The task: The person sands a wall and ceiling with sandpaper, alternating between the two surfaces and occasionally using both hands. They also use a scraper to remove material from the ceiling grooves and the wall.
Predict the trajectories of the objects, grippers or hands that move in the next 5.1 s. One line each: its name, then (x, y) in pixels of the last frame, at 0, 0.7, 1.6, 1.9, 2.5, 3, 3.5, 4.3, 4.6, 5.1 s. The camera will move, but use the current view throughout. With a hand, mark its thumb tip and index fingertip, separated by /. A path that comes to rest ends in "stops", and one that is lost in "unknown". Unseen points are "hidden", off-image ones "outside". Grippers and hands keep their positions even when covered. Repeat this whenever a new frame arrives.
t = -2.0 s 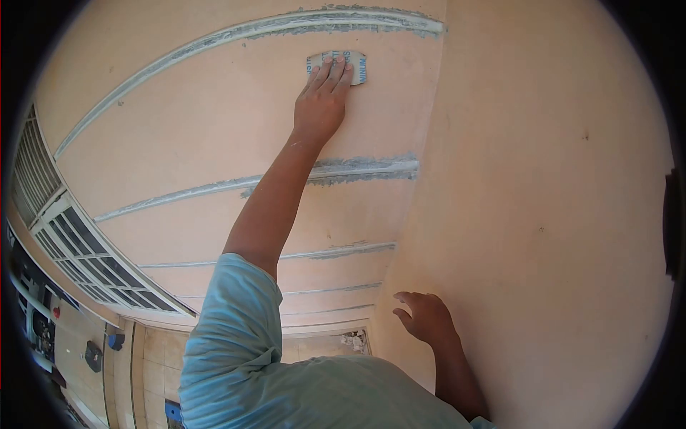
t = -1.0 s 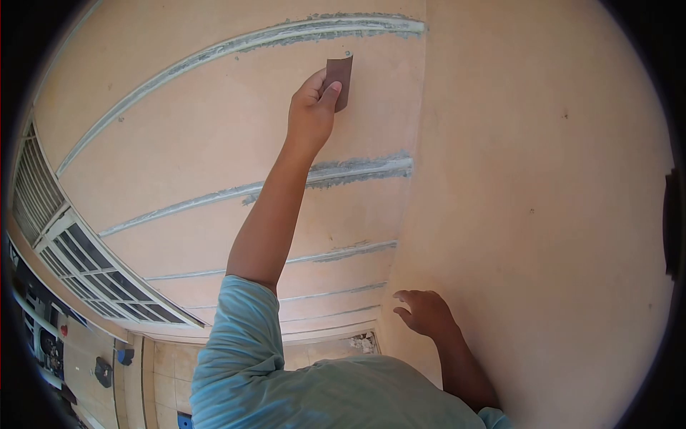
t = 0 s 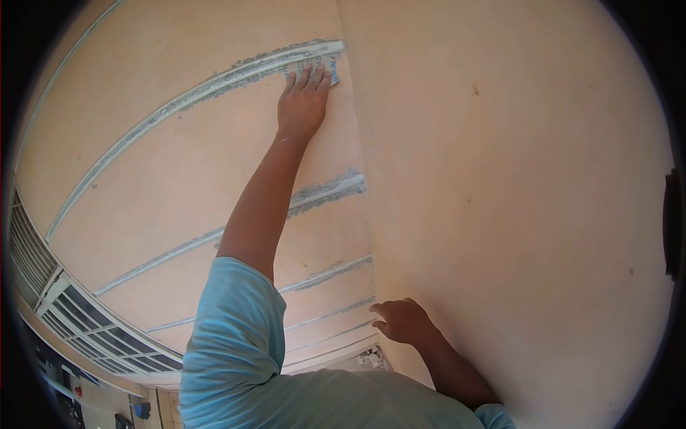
sandpaper sheet: (313, 72) (311, 162) (291, 130) (337, 98) (362, 135) (365, 192) (371, 202) (376, 220) (387, 285) (363, 305)
left hand: (319, 95)/(329, 77) (306, 176)/(315, 160) (298, 148)/(307, 131) (347, 120)/(345, 98) (374, 162)/(368, 142) (370, 217)/(369, 203) (380, 223)/(378, 206) (381, 238)/(379, 222) (389, 293)/(392, 288) (353, 301)/(360, 293)
right hand: (375, 325)/(375, 311) (378, 320)/(375, 295) (527, 64)/outside (515, 46)/outside (522, 53)/(495, 5) (495, 105)/(476, 52) (489, 113)/(475, 59) (490, 120)/(490, 68) (482, 118)/(480, 69) (463, 160)/(454, 123)

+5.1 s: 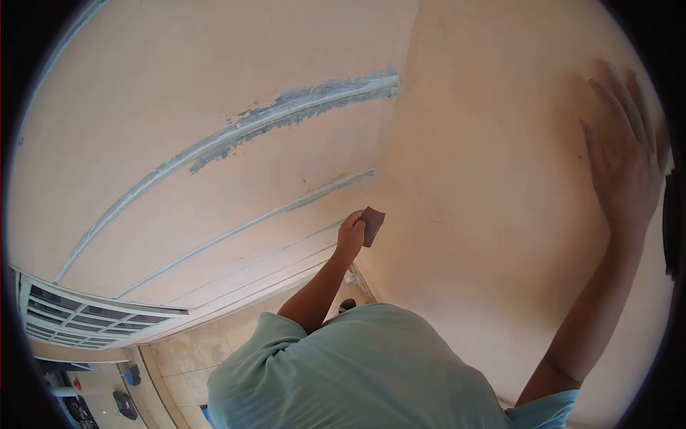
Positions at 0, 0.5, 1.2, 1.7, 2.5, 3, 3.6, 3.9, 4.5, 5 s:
sandpaper sheet: (371, 226) (326, 208) hidden hidden hidden hidden hidden hidden hidden hidden
left hand: (360, 221)/(366, 212) (310, 209)/(318, 197) (160, 34)/(142, 6) (157, 36)/(142, 7) (153, 40)/(140, 11) (154, 41)/(140, 12) unknown
right hand: (593, 126)/(596, 92) (377, 198)/(383, 150) unknown

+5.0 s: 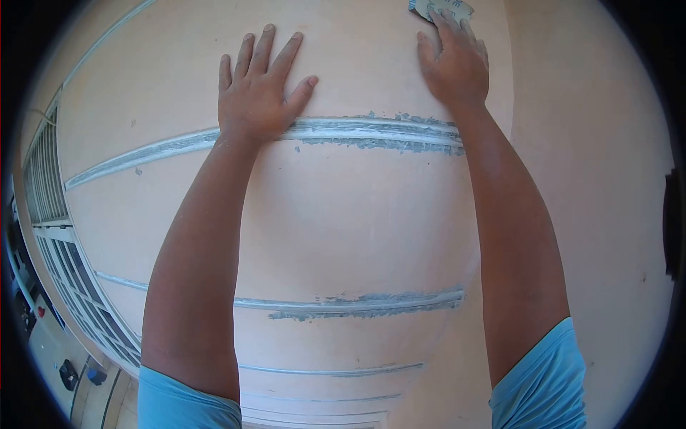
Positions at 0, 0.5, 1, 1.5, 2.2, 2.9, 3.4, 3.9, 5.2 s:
sandpaper sheet: (439, 10) (442, 6) outside outside outside outside outside outside hidden
left hand: (309, 79)/(300, 36) (312, 53)/(303, 15) (310, 57)/(301, 19) (309, 55)/(298, 19) stops
right hand: (423, 37)/(436, 11) (421, 37)/(437, 11) outside outside outside outside outside outside outside

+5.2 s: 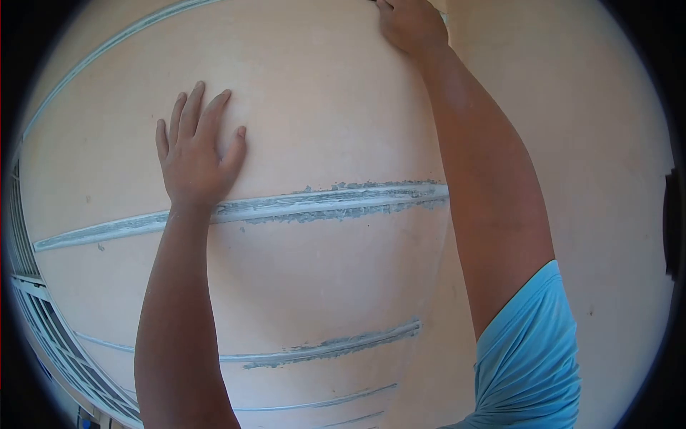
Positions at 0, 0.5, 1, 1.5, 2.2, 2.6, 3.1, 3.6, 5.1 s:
sandpaper sheet: hidden hidden (407, 2) outside outside outside outside outside hidden
right hand: (388, 2)/outside outside (413, 6)/(415, 4) outside outside outside (327, 5)/outside (310, 3)/outside (372, 15)/(417, 5)

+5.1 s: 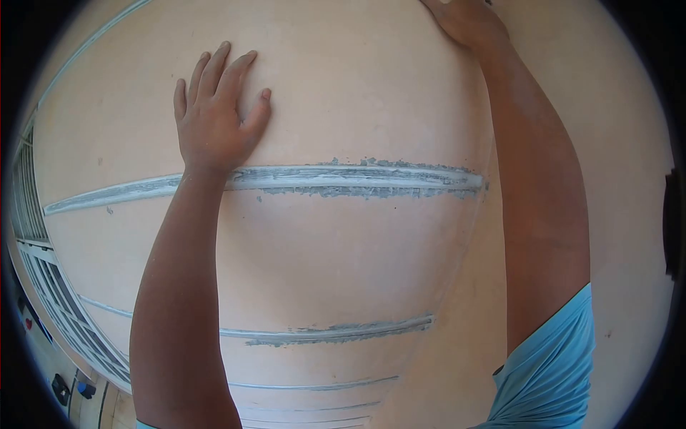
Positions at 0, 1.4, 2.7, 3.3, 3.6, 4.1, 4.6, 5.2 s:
sandpaper sheet: hidden (457, 22) (422, 20) (423, 21) (422, 19) (424, 17) (433, 5) (434, 5)
left hand: (258, 91)/(250, 53) (254, 96)/(244, 57) (252, 126)/(237, 82) stops
right hand: outside (461, 46)/(451, 34) outside outside outside outside outside outside

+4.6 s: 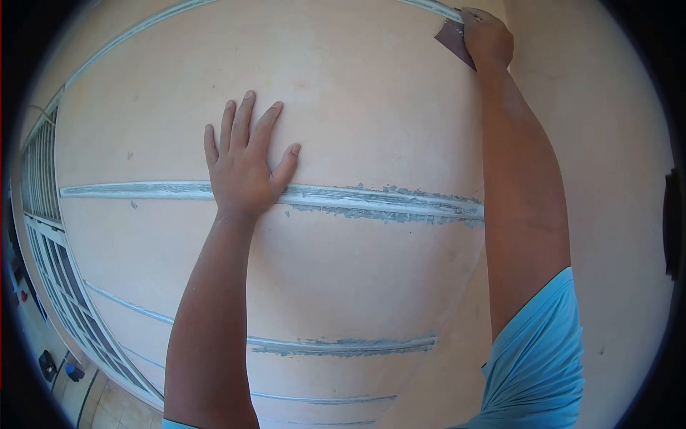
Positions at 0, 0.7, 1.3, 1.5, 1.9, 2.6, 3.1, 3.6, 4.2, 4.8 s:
sandpaper sheet: (456, 43) (457, 43) (453, 39) (453, 36) (450, 40) (444, 43) (445, 33) (445, 30) (413, 60) (380, 150)
right hand: (467, 13)/(468, 15) (465, 11)/(467, 11) (464, 10)/(467, 13) (469, 6)/(471, 11) (464, 14)/(463, 6) (450, 12)/(442, 2) (444, 1)/outside outside (412, 37)/(417, 37) (358, 156)/(380, 135)

